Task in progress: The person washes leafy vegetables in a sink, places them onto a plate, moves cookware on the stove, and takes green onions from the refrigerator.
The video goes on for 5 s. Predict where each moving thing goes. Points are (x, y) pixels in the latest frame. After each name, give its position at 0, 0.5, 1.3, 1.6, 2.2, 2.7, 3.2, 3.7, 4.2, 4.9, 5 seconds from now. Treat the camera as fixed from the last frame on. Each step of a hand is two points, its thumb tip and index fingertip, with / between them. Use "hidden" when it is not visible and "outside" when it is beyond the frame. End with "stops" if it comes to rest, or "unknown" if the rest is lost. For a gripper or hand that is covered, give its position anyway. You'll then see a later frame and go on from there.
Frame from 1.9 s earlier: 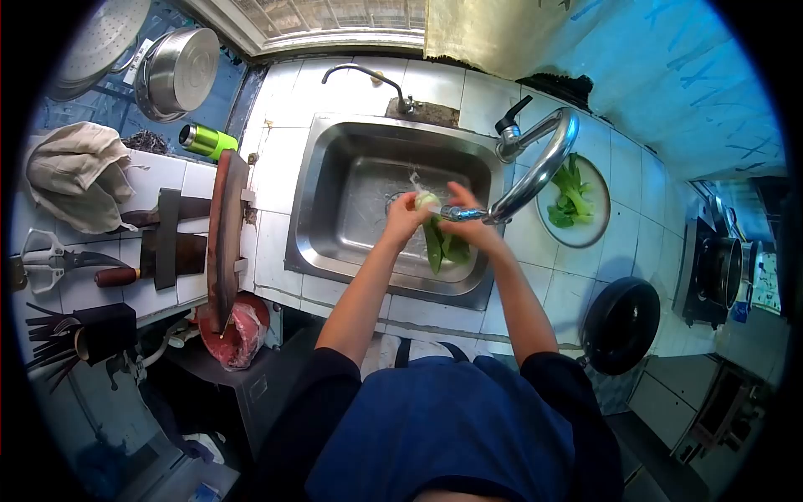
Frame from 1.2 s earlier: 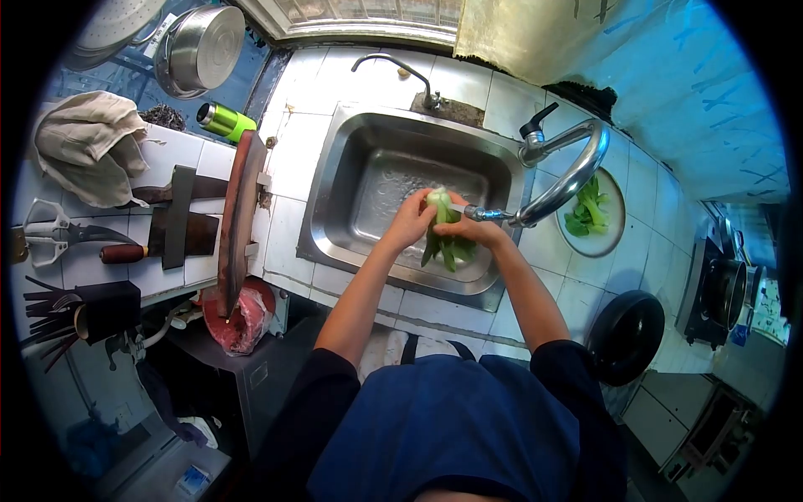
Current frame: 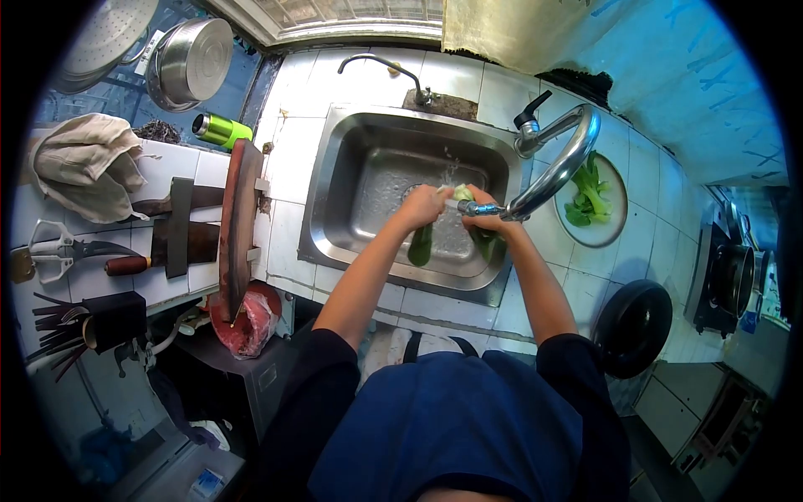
bok choy head: (479, 228) (473, 230) (461, 232) (462, 231) (494, 221) (492, 224) (467, 231) (481, 236) (518, 235) (426, 234) (435, 235)
bok choy leaf: (422, 238) (457, 231) (446, 202) (435, 204) (445, 204) (436, 196) (474, 187) (478, 197) (531, 220) hidden hidden
left hand: (445, 200)/(443, 201) (456, 191)/(445, 204) (444, 188)/(444, 172) (431, 185)/(432, 172) (435, 199)/(431, 196) (417, 180)/(418, 182) (447, 190)/(452, 193) (450, 204)/(446, 204) (442, 206)/(443, 203) (425, 223)/(421, 193) (425, 224)/(424, 192)
right hand: (466, 222)/(464, 198) (467, 205)/(469, 194) (439, 205)/(448, 206) (439, 201)/(445, 198) (445, 210)/(448, 203) (439, 205)/(446, 201) (478, 191)/(477, 184) (488, 203)/(493, 195) (561, 199)/(550, 202) (427, 218)/(421, 199) (430, 211)/(427, 192)

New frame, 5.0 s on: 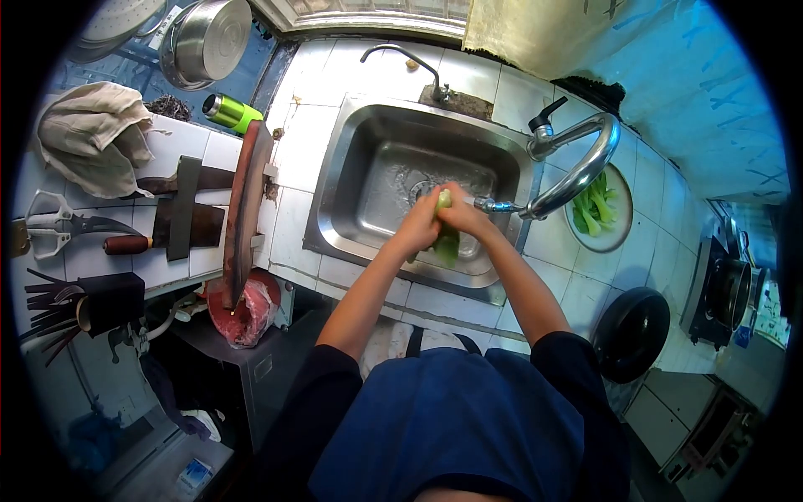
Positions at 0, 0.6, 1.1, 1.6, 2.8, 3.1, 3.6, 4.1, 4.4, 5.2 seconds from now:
bok choy head: (445, 231) (426, 233) (392, 226) (394, 227) (425, 228) (410, 237) (407, 236) (412, 237) (410, 237) (410, 245)
bok choy leaf: hidden hidden (466, 232) (467, 233) (464, 238) (458, 227) (443, 197) (438, 203) (435, 216) (452, 187)
left hand: (437, 219)/(437, 187) (431, 221)/(439, 197) (398, 222)/(413, 201) (398, 219)/(410, 201) (424, 184)/(429, 195) (425, 198)/(420, 201) (432, 193)/(429, 200) (433, 203)/(432, 208) (432, 198)/(432, 204) (432, 204)/(435, 209)
right hand: (441, 207)/(439, 187) (443, 203)/(444, 199) (428, 203)/(426, 201) (434, 177)/(431, 194) (447, 179)/(447, 193) (455, 177)/(432, 183) (444, 202)/(442, 193) (446, 205)/(442, 198) (441, 205)/(440, 199) (451, 206)/(443, 197)

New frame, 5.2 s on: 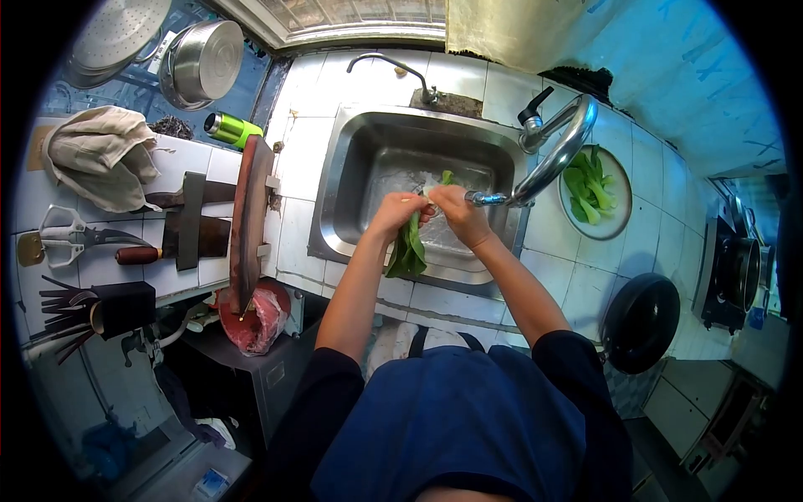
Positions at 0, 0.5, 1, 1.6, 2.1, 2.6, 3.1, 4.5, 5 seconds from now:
bok choy head: (406, 243) (397, 245) (408, 245) (363, 270) (273, 344) (258, 340) (432, 220) (452, 190) (446, 195)
bok choy leaf: (443, 184) (433, 202) (438, 184) (423, 200) (436, 187) (587, 179) hidden hidden hidden
left hand: (425, 203)/(428, 207) (413, 199)/(414, 205) (427, 199)/(428, 205) (371, 224)/(372, 231) (245, 332)/(247, 334) (231, 334)/(236, 335) (401, 197)/(406, 189) (436, 187)/(439, 187) (446, 198)/(440, 198)
right hand: (444, 203)/(436, 195) (446, 188)/(443, 179) (440, 199)/(433, 191) (447, 179)/(443, 174) (448, 187)/(452, 182) (600, 192)/(604, 192) (443, 193)/(438, 194) (451, 190)/(460, 184) (451, 194)/(455, 190)

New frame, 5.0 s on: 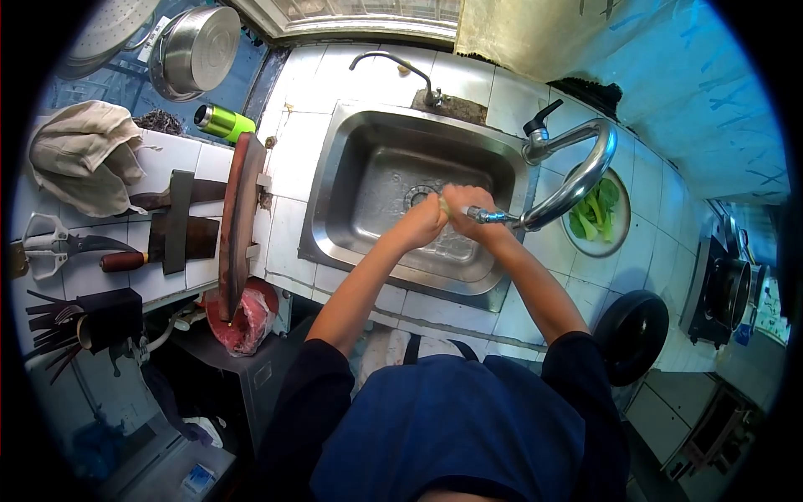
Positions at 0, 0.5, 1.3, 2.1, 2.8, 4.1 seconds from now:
bok choy head: (445, 206) (465, 219) (464, 231) (460, 223) (454, 226) (466, 226)
left hand: (445, 209)/(439, 208) (420, 196)/(415, 199) (429, 199)/(424, 201) (436, 204)/(432, 206) (432, 197)/(430, 207) (453, 210)/(448, 212)
right hand: (451, 205)/(455, 201) (449, 218)/(452, 196) (446, 221)/(448, 206) (447, 218)/(446, 204) (450, 219)/(440, 204) (452, 226)/(449, 212)

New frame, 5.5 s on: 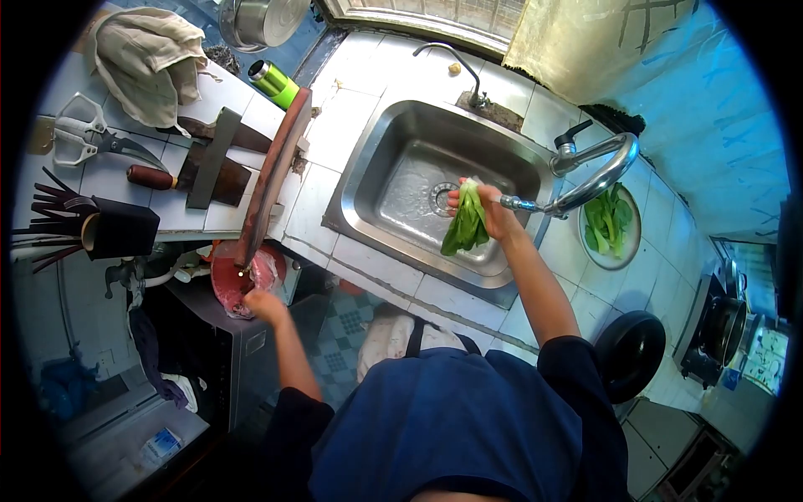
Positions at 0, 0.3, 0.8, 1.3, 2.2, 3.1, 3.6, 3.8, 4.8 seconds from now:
bok choy head: (467, 218) (450, 212) (447, 207) (473, 207) (478, 201) (462, 223) (470, 208) (461, 208) (433, 200)
left hand: (251, 290)/(254, 290) (212, 291)/(213, 287) (251, 298)/(254, 294) (476, 201)/(472, 181) (479, 202)/(479, 185) (475, 196)/(472, 183) (465, 185)/(461, 177) (452, 186)/(450, 178) (412, 171)/(412, 168)
right hand: (477, 186)/(460, 180) (472, 182)/(461, 186) (469, 194)/(466, 179) (480, 203)/(476, 187) (476, 195)/(476, 193) (474, 194)/(469, 193) (470, 187)/(469, 174) (468, 180)/(467, 170) (532, 160)/(521, 170)

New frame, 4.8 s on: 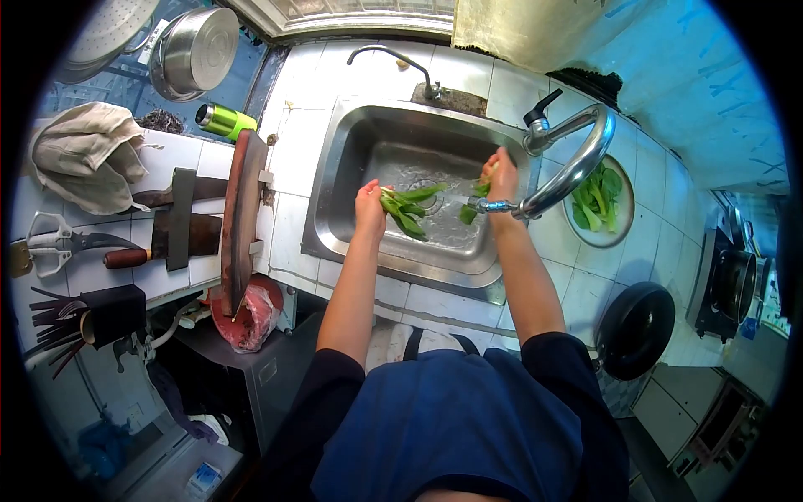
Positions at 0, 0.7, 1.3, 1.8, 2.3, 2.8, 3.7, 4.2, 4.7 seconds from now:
bok choy head: (404, 208) (455, 217) (460, 221) (450, 221) (439, 210) (448, 216) (464, 220) (453, 214) (438, 207)
left hand: (376, 184)/(376, 179) (432, 180)/(441, 175) (443, 202)/(440, 197) (434, 197)/(433, 193) (425, 186)/(424, 177) (427, 200)/(417, 182) (445, 210)/(442, 203) (436, 195)/(439, 192) (414, 183)/(422, 179)
right hand: (500, 146)/(490, 160) (438, 189)/(445, 189) (445, 203)/(451, 198) (443, 196)/(443, 195) (445, 176)/(438, 176) (433, 194)/(435, 191) (445, 205)/(450, 206) (449, 197)/(448, 195) (443, 186)/(440, 180)

